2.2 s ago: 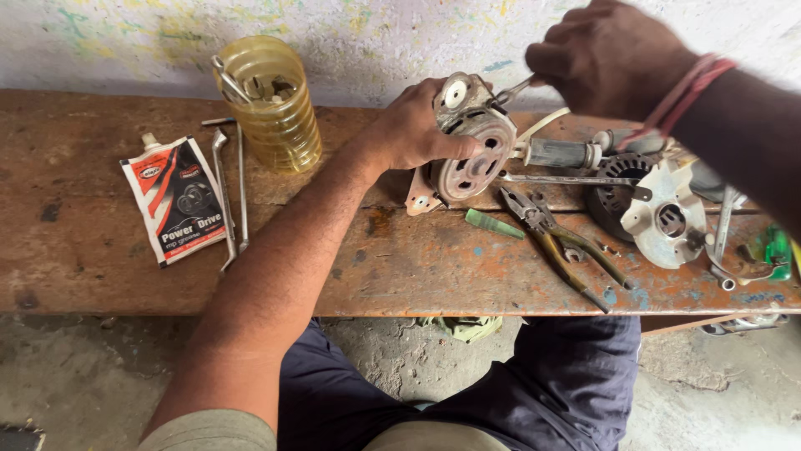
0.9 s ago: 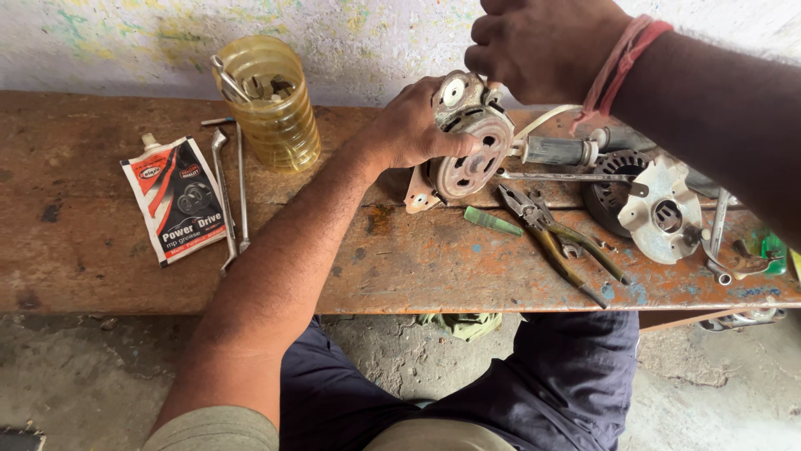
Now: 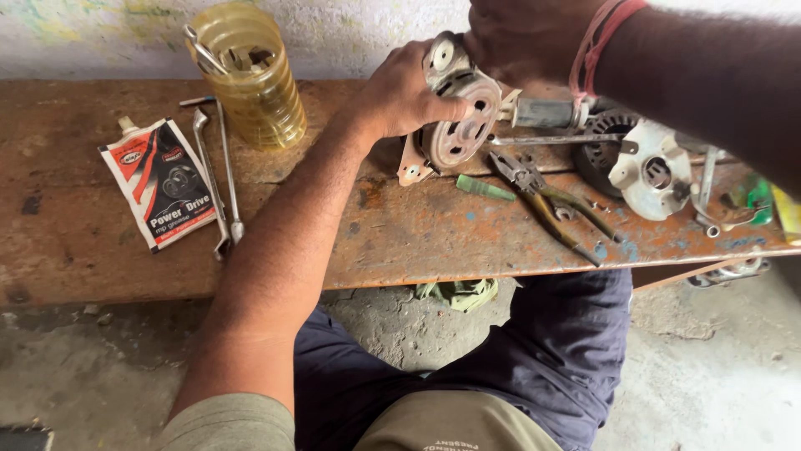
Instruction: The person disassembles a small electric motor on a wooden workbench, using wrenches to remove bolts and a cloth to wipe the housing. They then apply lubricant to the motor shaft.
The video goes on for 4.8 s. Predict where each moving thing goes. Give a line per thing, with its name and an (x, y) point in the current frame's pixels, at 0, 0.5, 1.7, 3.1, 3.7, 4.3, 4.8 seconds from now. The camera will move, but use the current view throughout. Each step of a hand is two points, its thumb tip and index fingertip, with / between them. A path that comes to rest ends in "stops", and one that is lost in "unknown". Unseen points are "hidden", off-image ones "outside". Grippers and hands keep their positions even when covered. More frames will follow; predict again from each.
small metal electric motor: (448, 110) (449, 118) (446, 114) (431, 107) (441, 98) (443, 88) (456, 87)
small silver open-end wrench: hidden hidden hidden (482, 163) (479, 144) (480, 142) hidden
left hand: (467, 114)/(461, 80) (472, 124)/(461, 83) (464, 120)/(458, 82) (457, 120)/(414, 48) (459, 159)/(418, 44) (469, 134)/(420, 43) (493, 126)/(436, 51)
right hand: (505, 61)/(511, 35) (500, 70)/(499, 43) (486, 59)/(513, 45) (492, 178)/(487, 160) (493, 155)/(485, 138) (470, 134)/(463, 114) (481, 124)/(461, 128)

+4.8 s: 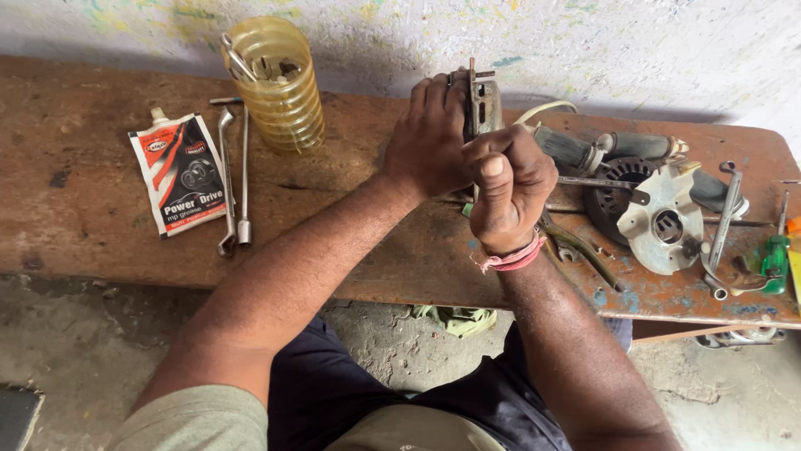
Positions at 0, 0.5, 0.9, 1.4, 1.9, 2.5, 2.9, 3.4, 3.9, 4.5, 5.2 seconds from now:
small metal electric motor: (477, 115) (476, 110) (466, 92) (475, 122) (469, 124) (470, 122) (471, 118) (465, 103) (468, 111) (473, 119) (462, 134)
small silver open-end wrench: hidden hidden hidden (507, 139) (486, 170) (483, 191) (482, 182) (462, 127) hidden hidden (443, 253)
left hand: (508, 157)/(462, 78) (482, 133)/(463, 87) (479, 139)/(459, 96) (506, 157)/(457, 75) (491, 165)/(451, 79) (496, 161)/(450, 87) (497, 157)/(452, 86) (481, 130)/(446, 74) (484, 149)/(447, 89) (479, 152)/(455, 94) (482, 114)/(453, 74)
right hand: (492, 156)/(473, 156) (473, 119)/(472, 151) (463, 91)/(462, 118) (528, 137)/(531, 138) (492, 195)/(496, 179) (479, 192)/(484, 172) (468, 199)/(481, 170) (413, 210)/(433, 173) (422, 205)/(433, 193) (472, 173)/(455, 183) (438, 296)/(464, 248)

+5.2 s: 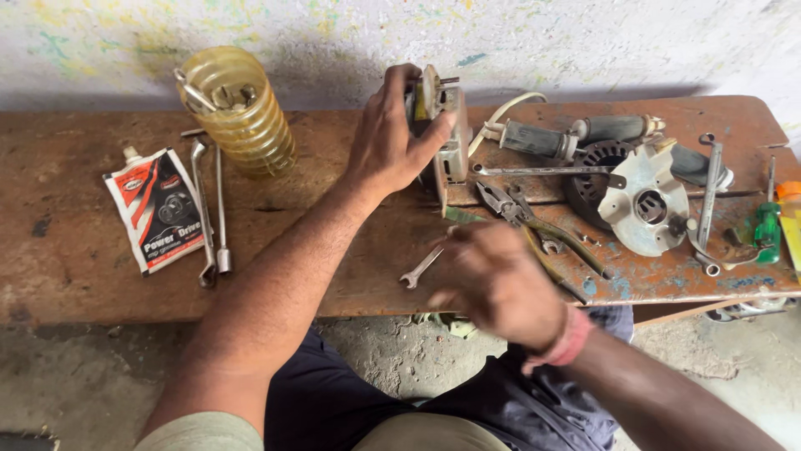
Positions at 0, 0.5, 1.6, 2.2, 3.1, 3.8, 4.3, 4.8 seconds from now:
small metal electric motor: (438, 135) (418, 140) (431, 143) stops
pliers with olive-yellow handles: (536, 231) (534, 223) (529, 159) (502, 163) (516, 156) (575, 172) (514, 182) (513, 182)
left hand: (454, 114)/(422, 77) (398, 120)/(404, 87) (433, 124)/(422, 92) (382, 136)/(391, 144) (379, 129)/(388, 148) (379, 143)/(384, 152) (372, 128)/(379, 155) (371, 122)/(384, 143)
right hand: (430, 302)/(449, 250) (546, 253)/(564, 223) (514, 209)/(531, 147) (499, 214)/(511, 155) (496, 210)/(522, 152) (539, 181)/(587, 147) (500, 222)/(526, 172) (498, 221)/(520, 171)

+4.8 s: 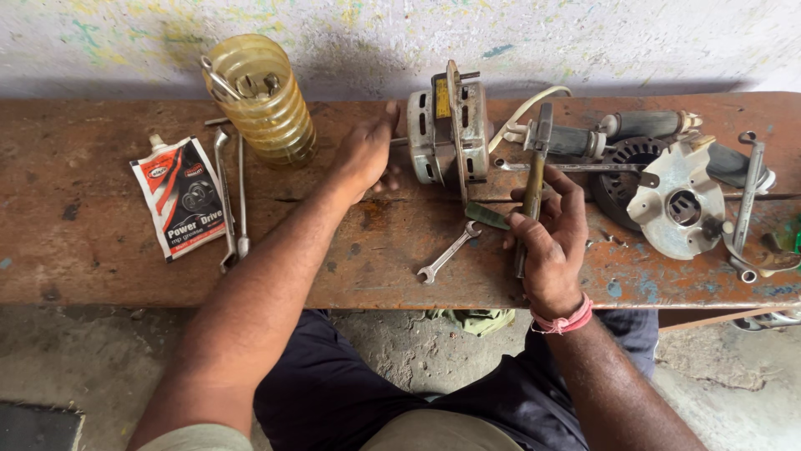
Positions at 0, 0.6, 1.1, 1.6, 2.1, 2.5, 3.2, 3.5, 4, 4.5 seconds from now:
pliers with olive-yellow handles: (536, 179) (532, 178) (529, 178) (528, 179) (526, 180) (525, 179) (543, 176) (551, 185) (542, 189) (536, 188)
left hand: (391, 115)/(403, 136) (392, 110)/(398, 134) (404, 140)/(405, 141) (384, 105)/(383, 122) (405, 143)/(406, 144) (388, 112)/(387, 113) (380, 159)/(391, 150) (384, 147)/(387, 127) (391, 160)/(395, 139) (393, 148)/(389, 110)
right hand: (518, 219)/(543, 168) (514, 219)/(539, 169) (514, 219)/(538, 169) (511, 219)/(536, 170) (510, 221)/(534, 173) (510, 220)/(532, 171) (531, 196)/(543, 155) (530, 238)/(559, 179) (528, 238)/(552, 180) (524, 240)/(545, 182)

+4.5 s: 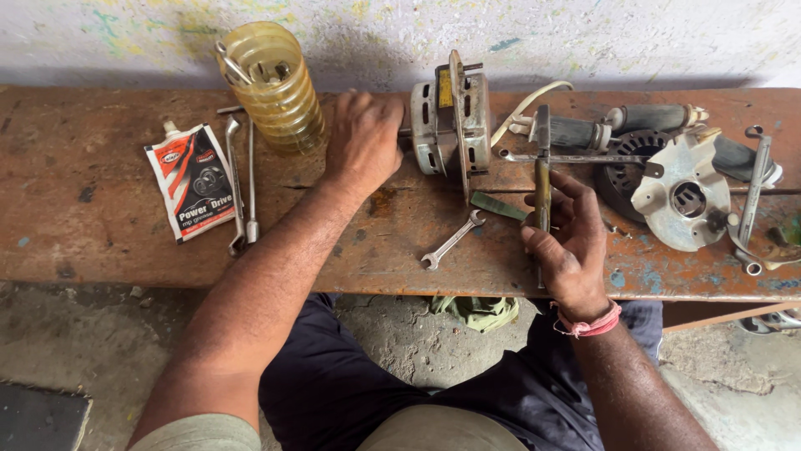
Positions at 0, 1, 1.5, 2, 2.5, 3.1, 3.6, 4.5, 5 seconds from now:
pliers with olive-yellow handles: (542, 183) (536, 183) (539, 182) (540, 182) (548, 179) outside (748, 115) stops
dark open-end wrench: hidden hidden hidden hidden hidden (561, 215) (561, 215) (556, 200) (557, 181)
left hand: (400, 143)/(397, 105) (389, 139)/(391, 137) (393, 151)/(402, 133) (409, 164)/(399, 107) (386, 156)/(386, 155) (404, 169)/(395, 128) (389, 159)/(394, 145) (385, 147)/(388, 106) (378, 114)/(379, 83)
right hand: (528, 234)/(550, 177) (527, 234)/(548, 176) (531, 234)/(552, 178) (531, 234)/(553, 176) (535, 237)/(556, 177) (770, 153)/outside (731, 188)/(756, 163) (556, 215)/(556, 201) (557, 191)/(554, 178)

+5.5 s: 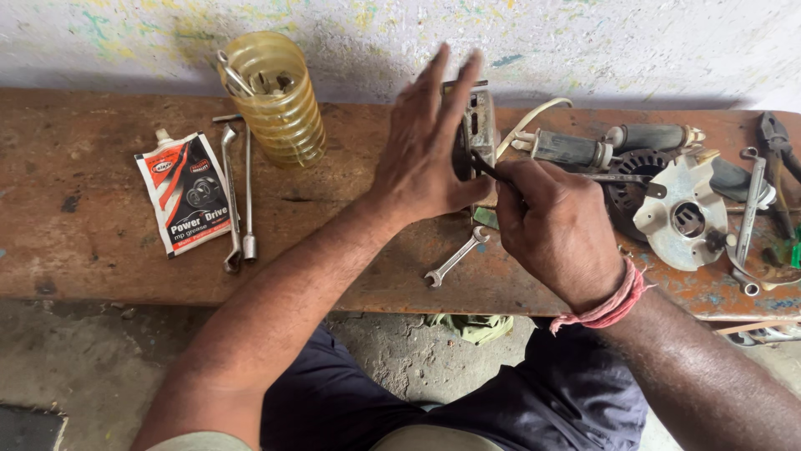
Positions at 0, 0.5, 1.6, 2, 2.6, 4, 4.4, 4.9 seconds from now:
small metal electric motor: (466, 140) (475, 133) (472, 131) (470, 133) (472, 132) (457, 113) (455, 110) (454, 102)
dark open-end wrench: (496, 175) (485, 163) (504, 181) (529, 164) (495, 170) hidden hidden hidden
left hand: (498, 185)/(465, 64) (504, 170)/(469, 73) (503, 159)/(453, 75) (510, 174)/(453, 79) (498, 169)/(451, 78) (474, 152)/(466, 100) (473, 154)/(456, 99) (475, 155)/(453, 99)
right hand: (500, 182)/(498, 176) (490, 186)/(475, 188) (489, 178)/(500, 170) (530, 176)/(535, 176) (496, 181)/(499, 170) (448, 126)/(455, 153) (451, 114)/(454, 144) (449, 99)/(447, 131)

